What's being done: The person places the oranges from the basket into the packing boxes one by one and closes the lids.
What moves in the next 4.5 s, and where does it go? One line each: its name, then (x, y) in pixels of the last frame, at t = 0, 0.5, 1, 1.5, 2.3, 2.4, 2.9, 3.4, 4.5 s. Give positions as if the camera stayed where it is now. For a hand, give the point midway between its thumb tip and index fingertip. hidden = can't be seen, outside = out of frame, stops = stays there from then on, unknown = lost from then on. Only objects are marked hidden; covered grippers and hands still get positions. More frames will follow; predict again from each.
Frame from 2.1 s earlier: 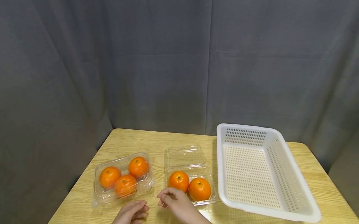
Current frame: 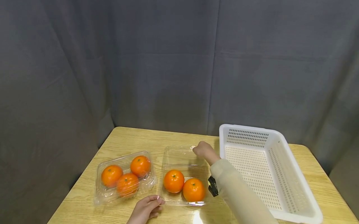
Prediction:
right hand: (197, 150) (195, 149) (201, 138) (202, 137) (207, 172) (207, 177) (207, 194) (208, 200) (205, 206)

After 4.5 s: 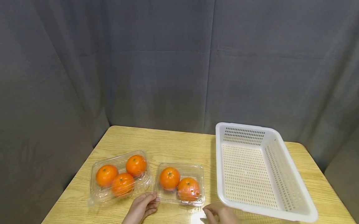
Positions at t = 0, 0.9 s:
right hand: (202, 205) (198, 195)

